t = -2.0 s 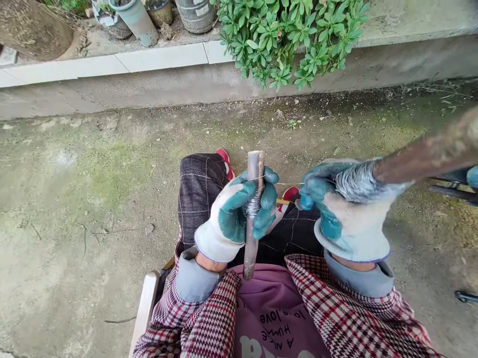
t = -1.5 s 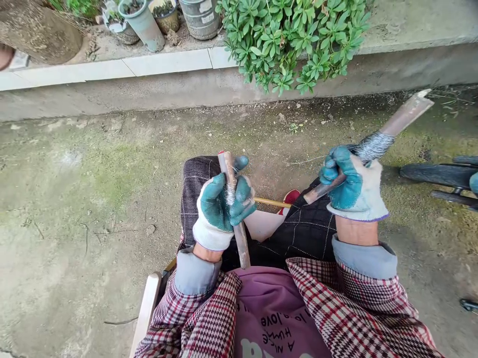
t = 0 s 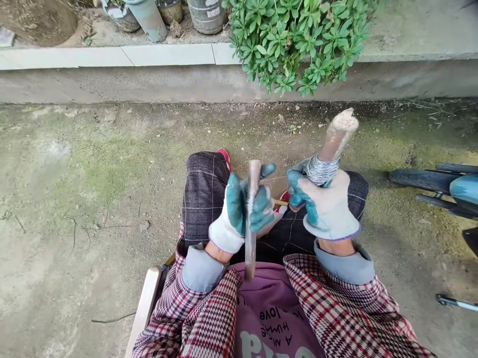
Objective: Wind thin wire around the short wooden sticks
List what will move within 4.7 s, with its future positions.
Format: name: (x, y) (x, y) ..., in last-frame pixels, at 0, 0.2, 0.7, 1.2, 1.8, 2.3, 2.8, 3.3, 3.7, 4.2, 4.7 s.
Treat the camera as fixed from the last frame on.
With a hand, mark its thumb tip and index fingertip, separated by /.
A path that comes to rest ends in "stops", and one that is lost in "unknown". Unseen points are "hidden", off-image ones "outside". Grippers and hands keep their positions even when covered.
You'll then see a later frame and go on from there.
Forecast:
thin wooden stick with small wire wrap: (251, 219) (237, 212) (245, 224) (257, 224) (265, 223) (256, 219) (257, 220) (253, 219) (265, 226) stops
thick wooden stick with wire coil: (323, 169) (375, 169) (397, 178) (363, 167) (324, 176) (327, 170) (308, 176) (273, 209) (274, 219) stops
thin metal wire: (279, 178) (280, 174) (284, 188) (285, 185) (282, 181) (270, 184) (260, 189) (249, 194) (257, 193) (257, 195) (261, 204)
left hand: (233, 164)/(275, 169) (219, 166)/(246, 169) (233, 195)/(232, 199) (241, 212)/(238, 203) (272, 195)/(275, 190) (255, 184)/(256, 185) (252, 187)/(254, 191) (245, 190)/(248, 196) (257, 204)/(260, 205) (259, 205)/(259, 207) (257, 205)/(252, 203)
right hand: (288, 174)/(294, 177) (322, 172)/(326, 172) (332, 177)/(338, 176) (322, 171)/(329, 172) (290, 184)/(289, 180) (298, 168)/(299, 168) (281, 176)/(282, 175) (277, 221)/(273, 210) (272, 194)/(264, 186) (266, 194)/(259, 194) (266, 198)/(264, 200)

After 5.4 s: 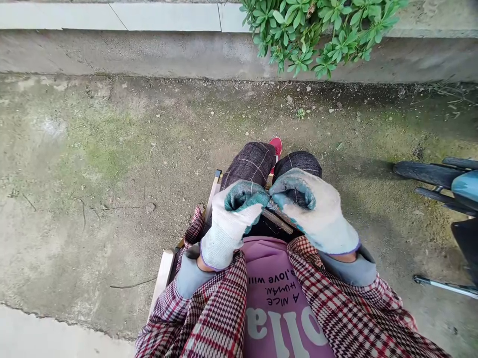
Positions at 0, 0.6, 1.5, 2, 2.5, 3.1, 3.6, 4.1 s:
thin metal wire: (269, 198) (277, 195) (271, 197) (275, 199) (276, 197) (276, 199) (272, 199) (290, 202)
left hand: (265, 201)/(261, 199) (267, 203)/(265, 199) (267, 200)/(266, 198) (269, 204)/(271, 196) (271, 200)/(273, 197) (269, 209)/(276, 197) (268, 202)/(270, 200) (273, 214)/(277, 212)
right hand: (275, 198)/(269, 197) (287, 186)/(282, 181) (280, 198)/(277, 189) (279, 193)/(271, 190) (279, 197)/(276, 195) (280, 194)/(277, 193) (280, 200)/(273, 197) (303, 163)/(302, 162)

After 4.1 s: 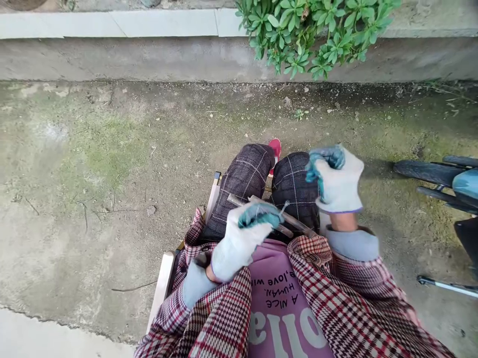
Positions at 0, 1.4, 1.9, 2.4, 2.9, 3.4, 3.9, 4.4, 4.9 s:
thin metal wire: (288, 202) (270, 188) (279, 192) (285, 200) (284, 202) (287, 207) (285, 208) (285, 212) (285, 206)
left hand: (271, 214)/(275, 213) (236, 187)/(241, 178) (273, 193)/(271, 201) (276, 206)/(280, 197) (281, 210)/(283, 208) (280, 207)/(281, 206) (279, 211)/(281, 211) (275, 213)/(275, 212) (277, 216)/(278, 210)
right hand: (301, 164)/(300, 162) (303, 176)/(293, 175) (289, 191)/(281, 188) (290, 203)/(286, 198) (290, 203)/(282, 204) (292, 204)/(290, 204) (288, 209)/(288, 211) (294, 215)/(290, 216) (291, 206)/(282, 206)

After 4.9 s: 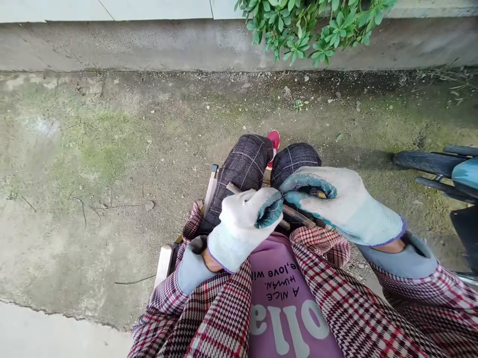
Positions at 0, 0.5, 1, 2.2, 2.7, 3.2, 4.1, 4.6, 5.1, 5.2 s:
thin metal wire: (283, 197) (283, 198) (286, 201) (301, 179) (283, 184) (270, 193) (269, 197) stops
left hand: (275, 207)/(275, 202) (274, 207)/(276, 203) (279, 203)/(277, 202) (277, 202)/(279, 203) (275, 195)/(281, 182) unknown
right hand: (288, 197)/(280, 197) (287, 201)/(280, 199) (293, 205)/(291, 205) (327, 151)/(323, 147) (295, 183)/(288, 180) (277, 197)/(273, 195) (272, 198)/(271, 198) (270, 201)/(267, 202) (272, 199)/(272, 198) (270, 200)/(266, 196)

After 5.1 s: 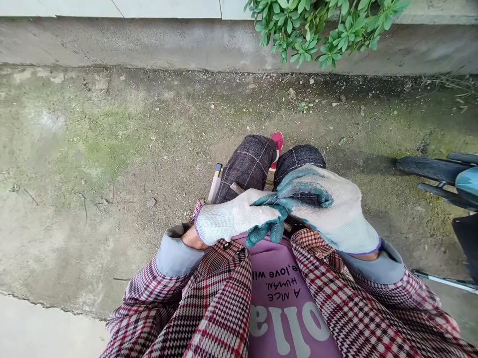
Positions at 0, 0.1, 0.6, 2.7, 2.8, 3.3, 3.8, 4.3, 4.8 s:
left hand: (302, 216)/(282, 230) (304, 225)/(281, 236) (291, 208)/(282, 215) (266, 199)/(265, 198) (267, 199)/(268, 199) (266, 191)/(267, 189) (270, 197)/(270, 197) (270, 207)/(275, 209) (266, 195)/(269, 201)
right hand: (280, 200)/(279, 198) (278, 200)/(273, 196) (283, 196)/(280, 196) (278, 191)/(274, 187) (275, 190)/(277, 195) (290, 186)/(284, 183) (282, 198)/(277, 197) (276, 200)/(281, 205) (280, 205)/(274, 199)

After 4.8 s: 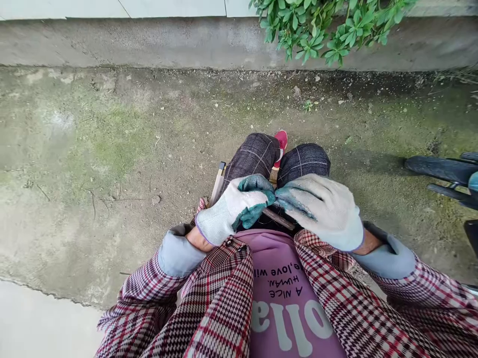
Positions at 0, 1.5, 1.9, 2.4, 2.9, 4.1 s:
thin metal wire: (276, 197) (274, 194) (274, 194) (271, 194) (268, 191) (261, 189)
right hand: (283, 204)/(277, 197) (283, 196)/(275, 192) (282, 192)/(279, 194) (278, 197)/(274, 195) (276, 193)/(271, 193) (270, 195)/(257, 190)

